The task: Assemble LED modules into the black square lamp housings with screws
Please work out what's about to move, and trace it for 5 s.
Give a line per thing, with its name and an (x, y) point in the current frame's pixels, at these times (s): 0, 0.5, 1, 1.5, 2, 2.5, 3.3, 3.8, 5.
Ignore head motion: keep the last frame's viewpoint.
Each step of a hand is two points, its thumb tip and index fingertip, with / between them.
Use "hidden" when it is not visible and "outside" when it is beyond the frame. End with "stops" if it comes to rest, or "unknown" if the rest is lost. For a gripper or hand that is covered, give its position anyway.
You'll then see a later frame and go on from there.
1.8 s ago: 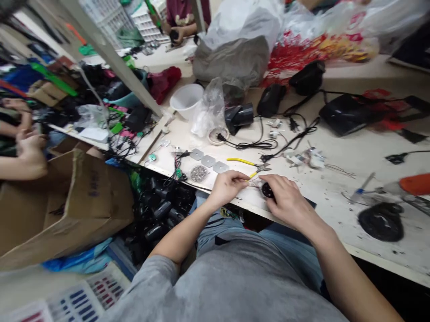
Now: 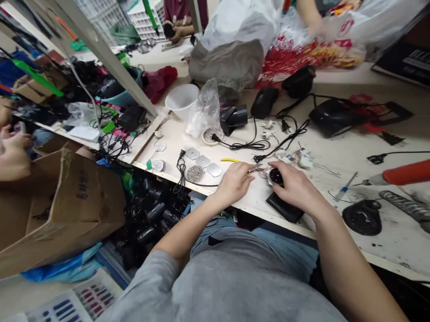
black-disc motor module with circuit board and power cord: (275, 176) (277, 177) (278, 179) (268, 180) (269, 182) (272, 182) (265, 180) (304, 194) (308, 184)
gray and black soldering iron: (413, 210) (413, 210) (413, 210) (413, 210) outside (354, 248) (272, 188) (326, 206) (412, 278)
left hand: (250, 176)/(254, 170) (265, 178)/(272, 174) (243, 173)/(248, 172) (255, 160)/(258, 161) (243, 176)/(243, 170) (244, 190)/(240, 184) (251, 185)/(241, 187) (279, 196)/(276, 199) (294, 197)/(294, 198)
right hand: (275, 182)/(267, 163) (404, 181)/outside (350, 163)/(370, 149) (391, 247)/outside outside (319, 220)/(328, 214) (264, 186)/(260, 171) (296, 200)/(310, 178) (362, 245)/(365, 228)

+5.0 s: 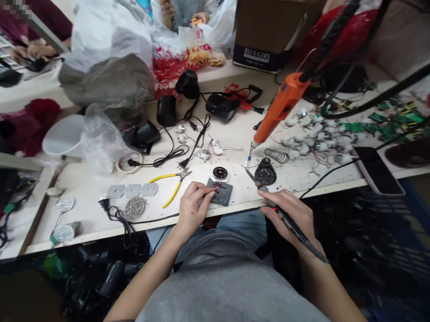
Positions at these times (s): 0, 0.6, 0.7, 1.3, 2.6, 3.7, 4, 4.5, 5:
gray and black soldering iron: (282, 215) (316, 212) (315, 212) (324, 217) (235, 192) (279, 204) (275, 206) (269, 204) (264, 213)
right hand: (261, 204)/(255, 193) (293, 194)/(291, 187) (292, 193)/(290, 187) (304, 197)/(293, 189) (221, 185)/(213, 179) (256, 198)/(248, 191) (248, 197)/(240, 190) (245, 196)/(236, 189) (241, 199)/(233, 195)

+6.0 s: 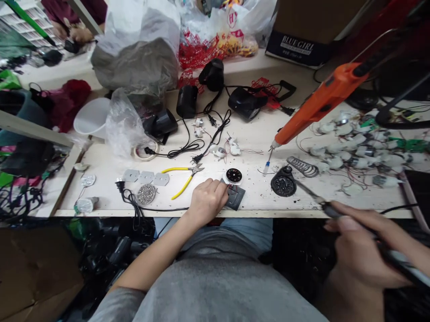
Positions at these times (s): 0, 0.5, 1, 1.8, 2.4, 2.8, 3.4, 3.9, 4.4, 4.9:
black-disc motor module with circuit board and power cord: (233, 176) (232, 178) (229, 180) (239, 180) (164, 268) (203, 237) (196, 234) stops
gray and black soldering iron: (323, 212) (347, 204) (325, 191) hidden hidden hidden hidden hidden hidden hidden
left hand: (227, 186)/(222, 194) (222, 193)/(220, 191) (173, 208)/(174, 207) (138, 210)/(130, 205) (51, 271)/(50, 272) (142, 280)/(141, 277) (110, 230)/(109, 226) (147, 221)/(145, 221) (160, 214)/(157, 212) (126, 242)/(129, 236)

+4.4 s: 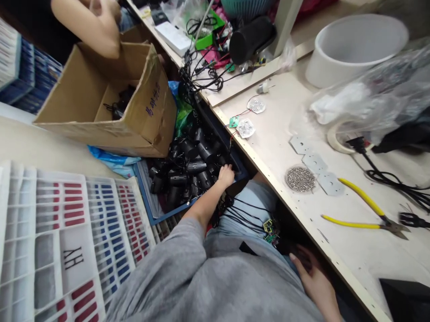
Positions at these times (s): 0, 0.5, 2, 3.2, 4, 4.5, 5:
left hand: (238, 174)/(235, 169) (205, 164)/(208, 163) (184, 158)/(183, 169) (202, 164)/(201, 170) (255, 201)/(254, 197) (254, 225)/(246, 222) (245, 212)/(242, 208)
right hand: (290, 252)/(294, 246) (289, 248)/(293, 243) (283, 245)/(284, 240) unknown

